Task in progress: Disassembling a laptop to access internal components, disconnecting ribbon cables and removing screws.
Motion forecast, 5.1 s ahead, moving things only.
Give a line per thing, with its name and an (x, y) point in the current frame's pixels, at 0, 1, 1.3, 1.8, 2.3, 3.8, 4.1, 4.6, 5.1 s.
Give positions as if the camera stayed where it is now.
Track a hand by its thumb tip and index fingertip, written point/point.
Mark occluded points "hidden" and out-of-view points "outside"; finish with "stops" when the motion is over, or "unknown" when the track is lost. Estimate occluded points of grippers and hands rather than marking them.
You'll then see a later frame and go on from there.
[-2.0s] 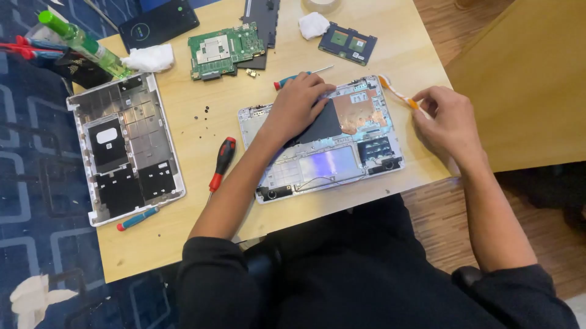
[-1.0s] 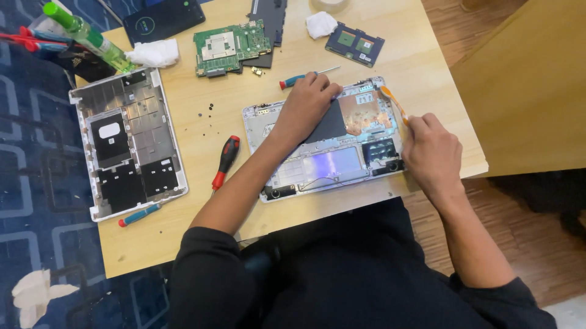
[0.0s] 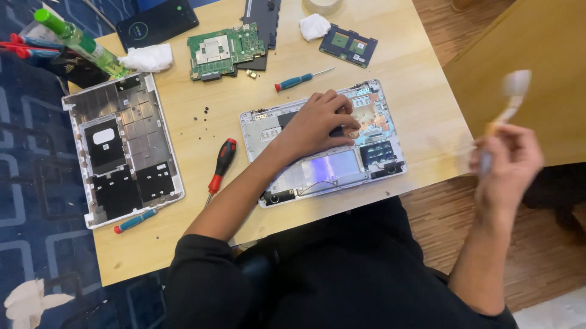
orange and white toothbrush: (499, 123) (425, 127) (423, 129) (425, 130) (401, 112) stops
small teal screwdriver: (137, 220) (137, 220) (137, 220) (137, 220) (146, 219) (436, 168) (422, 164) (427, 163) (418, 163)
keyboard plate with black sheet and copper foil: (307, 124) (307, 124) (307, 124) (307, 124) (307, 124) (307, 124) (307, 124) (325, 130) (331, 103)
left hand: (354, 144)/(356, 129) (346, 136)/(352, 140) (357, 137)/(370, 121) (350, 179)/(346, 150) (145, 228)/(137, 220) (358, 161)/(374, 115) (360, 155)/(366, 115) (364, 146)/(371, 116) (365, 101)/(352, 110)
right hand: (488, 138)/(497, 132) (425, 144)/(420, 139) (424, 150)/(416, 141) (425, 143)/(414, 139) (403, 128)/(405, 112) (431, 166)/(423, 156) (416, 158)/(410, 148) (420, 155)/(417, 149) (415, 158)/(413, 155)

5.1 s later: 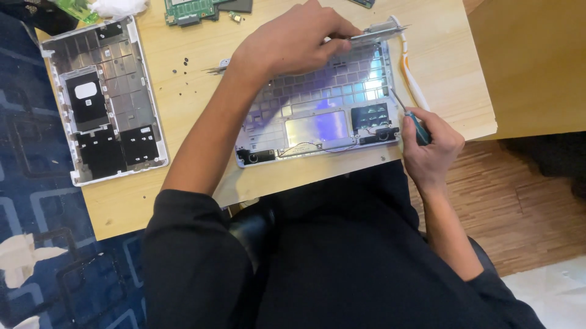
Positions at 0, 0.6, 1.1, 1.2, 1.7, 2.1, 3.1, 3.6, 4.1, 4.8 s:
small teal screwdriver: (413, 122) (413, 125) (411, 107) (395, 106) (424, 94) (387, 80) (386, 67) (390, 71) stops
keyboard plate with black sheet and copper foil: (316, 48) (315, 47) (307, 65) (307, 65) (301, 67) stops
left hand: (351, 44)/(336, 56) (350, 50)/(364, 34) (351, 85)/(361, 47) (352, 86)/(361, 49) (350, 74)/(350, 66) (349, 76)/(365, 56) (346, 72)/(361, 54) (349, 79)/(363, 63) (349, 77)/(365, 57) (351, 78)/(368, 60)
right hand: (408, 115)/(407, 112) (407, 118)/(407, 114) (403, 101)/(409, 94) (394, 105)/(396, 98) (417, 88)/(407, 73) (390, 90)/(391, 74) (388, 68)/(392, 73) (392, 72)/(391, 75) (394, 80)/(397, 80) (399, 73)/(400, 72)

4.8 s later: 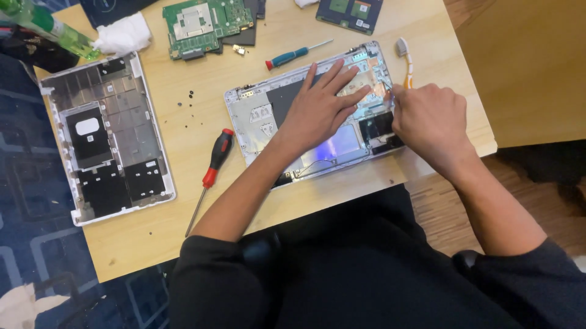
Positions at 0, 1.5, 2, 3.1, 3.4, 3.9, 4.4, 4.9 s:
small teal screwdriver: (392, 96) (390, 99) (392, 98) (390, 101) (385, 94) (381, 90) stops
right hand: (403, 102)/(402, 99) (403, 112)/(401, 108) (400, 109)/(403, 106) (398, 114)/(403, 116) (395, 104)/(395, 107) (391, 98)/(389, 95) (391, 95)/(386, 92) (391, 96)/(392, 95)

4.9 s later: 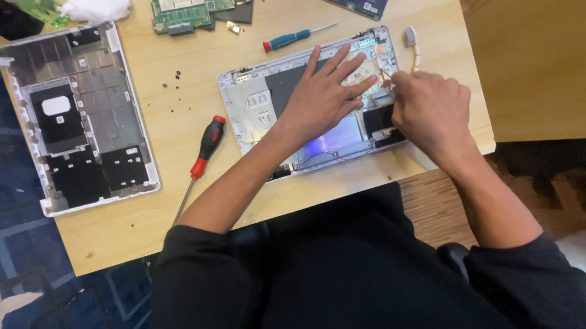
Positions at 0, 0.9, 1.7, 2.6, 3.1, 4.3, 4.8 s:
small teal screwdriver: (387, 80) (386, 75) (382, 66) (380, 58) (380, 56) (380, 42) (378, 41)
left hand: (362, 103)/(377, 78) (361, 100)/(376, 75) (362, 96)/(375, 71) (359, 96)/(373, 70) (359, 97)/(372, 70) (359, 93)/(371, 68) (358, 92)/(370, 67)
right hand: (400, 90)/(399, 89) (398, 86)/(394, 82) (395, 75)/(394, 74) (391, 70)/(395, 71) (393, 67)/(393, 65) (391, 58)/(393, 57) (389, 56)/(386, 50)

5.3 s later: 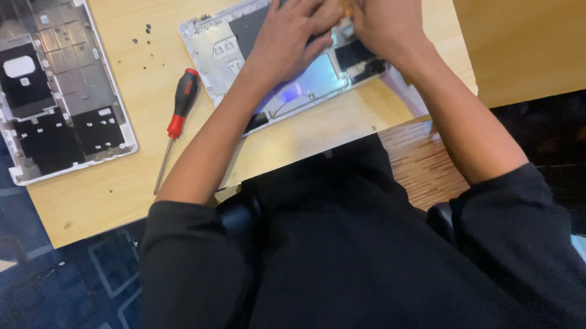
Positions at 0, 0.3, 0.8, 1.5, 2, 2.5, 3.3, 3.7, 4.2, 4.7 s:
small teal screwdriver: (378, 1) (398, 15) (327, 124) (313, 72) (310, 104) (286, 90) (275, 82) (270, 91) (269, 88) (262, 94)
white laptop palmrest chassis: (279, 53) (279, 53) (279, 53) (308, 73) (310, 62) (304, 61) (301, 59) (301, 59) (301, 59) (298, 63)
left hand: (332, 43)/(343, 14) (321, 39)/(333, 3) (268, 41)/(267, 8) (297, 69)/(299, 36) (278, 65)/(288, 33) (261, 89)/(284, 41) (259, 94)/(283, 46) (259, 96)/(283, 47) (255, 97)/(284, 50) (253, 101)/(283, 59)
right hand: (356, 5)/(367, 4) (401, 23)/outside (325, 126)/(311, 106) (329, 86)/(320, 73) (315, 106)/(303, 92) (306, 90)/(290, 88) (275, 80)/(271, 89) (281, 93)/(278, 89) (285, 81)/(272, 90) (280, 91)/(277, 95)

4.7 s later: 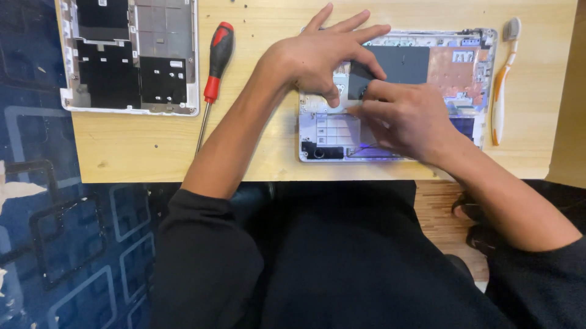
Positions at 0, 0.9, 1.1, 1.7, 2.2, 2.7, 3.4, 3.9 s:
small teal screwdriver: (346, 111) (334, 118) (351, 118) (343, 119) (341, 119) (324, 120) (337, 120) (344, 122)
white laptop palmrest chassis: (395, 95) (390, 97) (391, 100) (391, 100) (391, 100) (391, 100) (399, 97) (409, 105)
left hand: (331, 113)/(378, 83) (329, 111)/(379, 83) (329, 110)/(379, 82) (329, 109)/(380, 80) (328, 109)/(380, 82) (329, 106)/(381, 83) (335, 109)/(384, 82) (342, 120)/(385, 84)
right hand: (366, 116)/(361, 119) (358, 121)/(346, 119) (370, 119)/(352, 118) (371, 131)/(358, 123) (370, 123)/(352, 121) (345, 121)/(335, 116) (367, 124)/(345, 118) (364, 136)/(360, 133)

